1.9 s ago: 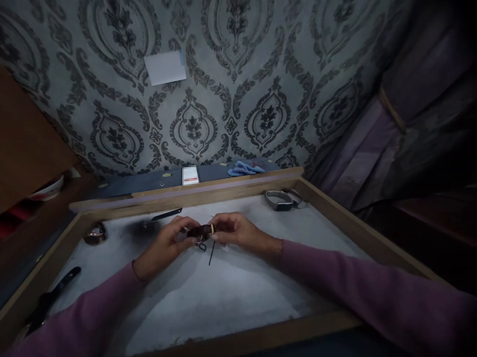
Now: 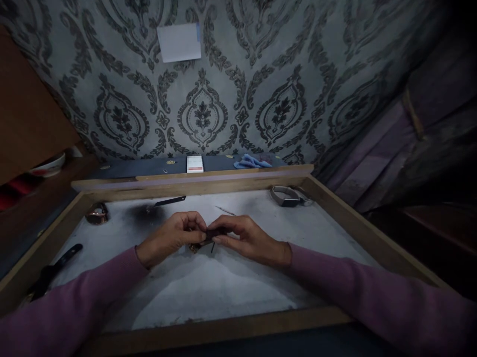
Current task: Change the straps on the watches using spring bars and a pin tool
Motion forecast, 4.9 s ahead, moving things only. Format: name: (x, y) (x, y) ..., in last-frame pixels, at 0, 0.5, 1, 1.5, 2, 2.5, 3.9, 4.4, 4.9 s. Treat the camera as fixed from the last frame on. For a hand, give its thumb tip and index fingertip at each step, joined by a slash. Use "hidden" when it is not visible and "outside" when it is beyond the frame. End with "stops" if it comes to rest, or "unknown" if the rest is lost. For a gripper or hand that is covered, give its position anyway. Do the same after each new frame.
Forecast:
brown leather strap watch: (201, 242) (200, 243) (204, 243) (206, 235) (203, 236) (198, 236) (210, 241) (211, 247) (210, 245)
left hand: (211, 236)/(204, 232) (213, 234)/(206, 233) (214, 231)/(211, 227) (211, 223)/(212, 218) (207, 224)/(201, 229) (209, 224)/(201, 227) (208, 216)/(207, 221) (214, 226)/(211, 235) (215, 233)/(207, 235)
right hand: (212, 239)/(206, 234) (212, 237)/(206, 231) (221, 210)/(217, 212) (212, 231)/(210, 216) (212, 232)/(209, 230) (211, 235)/(209, 228) (211, 233)/(211, 226) (217, 235)/(217, 230) (214, 241)/(217, 230)

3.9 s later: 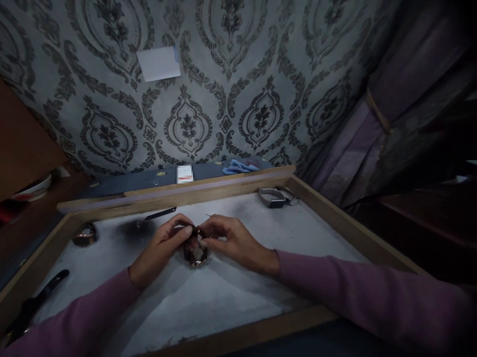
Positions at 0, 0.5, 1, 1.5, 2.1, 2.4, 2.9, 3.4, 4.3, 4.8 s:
brown leather strap watch: (195, 252) (196, 259) (194, 256) (197, 257) (192, 257) (190, 257) (189, 259) (193, 258) (183, 250) (197, 229)
left hand: (192, 228)/(192, 232) (197, 237)/(197, 246) (199, 243)/(193, 247) (201, 244)/(192, 256) (198, 248)/(196, 247) (199, 251)/(193, 247) (201, 260)/(200, 253) (202, 258)/(201, 248) (172, 215)/(161, 220) (174, 216)/(175, 219)
right hand: (196, 244)/(197, 236) (199, 246)/(202, 240) (197, 253)/(202, 241) (196, 256)/(201, 254) (196, 252)/(203, 252) (194, 247)/(204, 252) (196, 251)/(202, 252) (198, 244)/(201, 239) (197, 227)/(200, 223) (214, 211)/(217, 211)

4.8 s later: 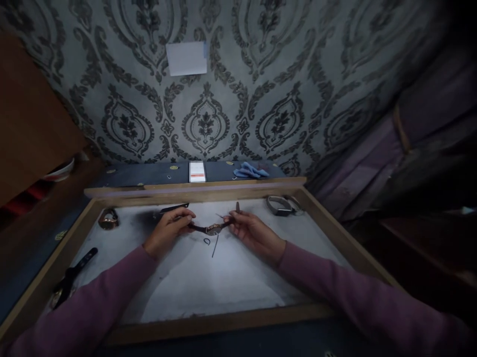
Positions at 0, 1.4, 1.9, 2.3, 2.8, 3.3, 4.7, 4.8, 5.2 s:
brown leather strap watch: (213, 229) (206, 223) (216, 235) (197, 238) (208, 242) (211, 241) (205, 224) (205, 225) (200, 221)
left hand: (196, 216)/(195, 217) (182, 197)/(180, 200) (196, 232)/(199, 215) (187, 216)/(189, 201) (205, 218)/(206, 205) (204, 211)/(202, 198) (212, 233)/(203, 231) (213, 230)/(202, 232) (201, 222)/(199, 227)
right hand: (229, 214)/(232, 214) (233, 218)/(240, 214) (238, 224)/(243, 219) (230, 224)/(230, 233) (203, 217)/(198, 209) (203, 223)/(205, 218) (216, 213)/(216, 210) stops

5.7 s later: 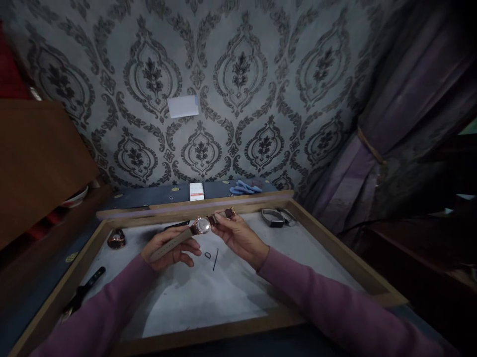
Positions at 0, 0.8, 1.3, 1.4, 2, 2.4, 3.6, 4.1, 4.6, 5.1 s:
brown leather strap watch: (203, 225) (192, 231) (183, 226) (185, 228) (180, 220) (188, 232) (199, 246) stops
left hand: (184, 235)/(195, 232) (191, 223)/(191, 239) (185, 220)/(182, 233) (186, 221)/(184, 233) (181, 214)/(178, 227) (190, 224)/(188, 236) (202, 241)/(197, 256) stops
right hand: (215, 215)/(215, 214) (205, 229)/(207, 230) (213, 247)/(209, 232) (216, 252)/(211, 244) (224, 240)/(220, 239) (226, 234)/(225, 235) (220, 231)/(222, 233) (220, 230)/(220, 233) (220, 230)/(219, 232) (217, 232)/(221, 240)

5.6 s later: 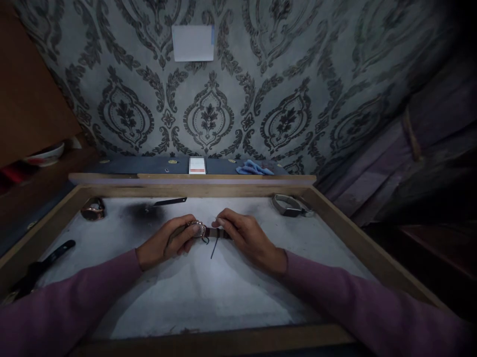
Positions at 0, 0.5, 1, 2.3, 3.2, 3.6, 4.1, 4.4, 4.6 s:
thin metal pin tool: (219, 224) (218, 229) (216, 232) (211, 234) (213, 229) (213, 236) stops
left hand: (201, 226)/(193, 241) (203, 224)/(193, 242) (203, 225)/(195, 240) (205, 225)/(194, 241) (205, 226)/(195, 242) (208, 232)/(199, 243) (209, 239)/(199, 243) (199, 209)/(202, 234) (197, 207)/(201, 233)
right hand: (218, 220)/(219, 229) (216, 225)/(213, 232) (214, 229)/(213, 238) (213, 239)/(205, 232) (216, 234)/(205, 235) (213, 238)/(202, 240) (208, 243)/(202, 239) (205, 240)/(206, 243) (206, 239)/(206, 241)

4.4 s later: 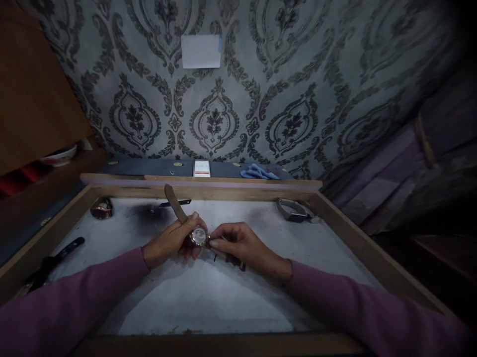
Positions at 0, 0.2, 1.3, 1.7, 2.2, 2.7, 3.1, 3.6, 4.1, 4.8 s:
thin metal pin tool: (215, 237) (216, 235) (221, 234) (224, 237) (230, 238) (230, 238) (227, 237) (224, 239) (225, 239) (221, 234)
left hand: (203, 211)/(205, 236) (201, 209)/(205, 235) (202, 217)/(213, 228) (210, 252)/(212, 234) (195, 231)/(206, 235) (207, 235)/(211, 237) (210, 251)/(199, 248) (216, 262)/(204, 255) (216, 261)/(201, 254) (213, 259)/(201, 257)
right hand: (208, 241)/(209, 244) (210, 240)/(209, 243) (217, 239)/(215, 242) (214, 243)/(212, 247) (215, 243)/(217, 248) (214, 244)/(218, 248) (213, 244)/(217, 247) (211, 246)/(214, 248) (211, 246)/(215, 249) (222, 227)/(215, 210)

